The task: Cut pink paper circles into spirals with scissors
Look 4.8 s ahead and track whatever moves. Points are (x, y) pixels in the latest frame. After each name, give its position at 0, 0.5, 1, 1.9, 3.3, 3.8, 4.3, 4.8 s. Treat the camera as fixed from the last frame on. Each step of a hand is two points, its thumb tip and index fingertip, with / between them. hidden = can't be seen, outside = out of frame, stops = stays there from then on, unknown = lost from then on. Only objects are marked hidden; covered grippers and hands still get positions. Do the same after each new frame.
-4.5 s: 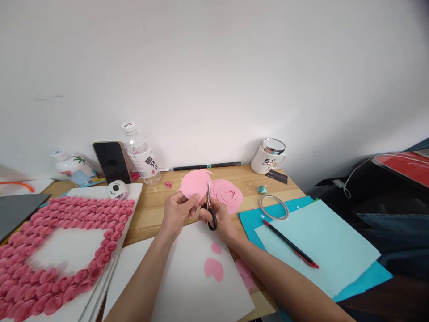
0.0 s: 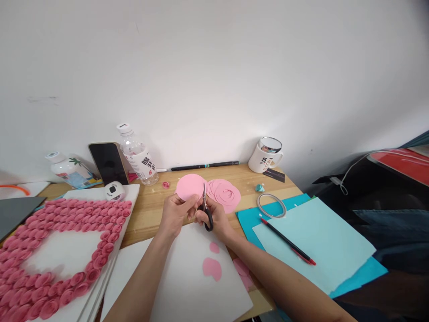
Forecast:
left hand: (200, 196)/(197, 206) (199, 196)/(197, 204) (200, 198)/(196, 206) (197, 195)/(193, 204) (197, 197)/(186, 210) (199, 198)/(190, 210) (199, 199)/(191, 208) (198, 198)/(192, 207)

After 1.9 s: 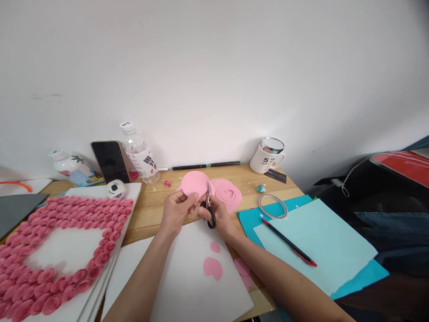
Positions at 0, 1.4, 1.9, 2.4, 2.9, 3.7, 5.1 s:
left hand: (199, 194)/(195, 203) (198, 196)/(188, 209) (200, 197)/(191, 209) (201, 198)/(193, 207) (199, 197)/(194, 206) (203, 198)/(194, 208) (199, 195)/(194, 202)

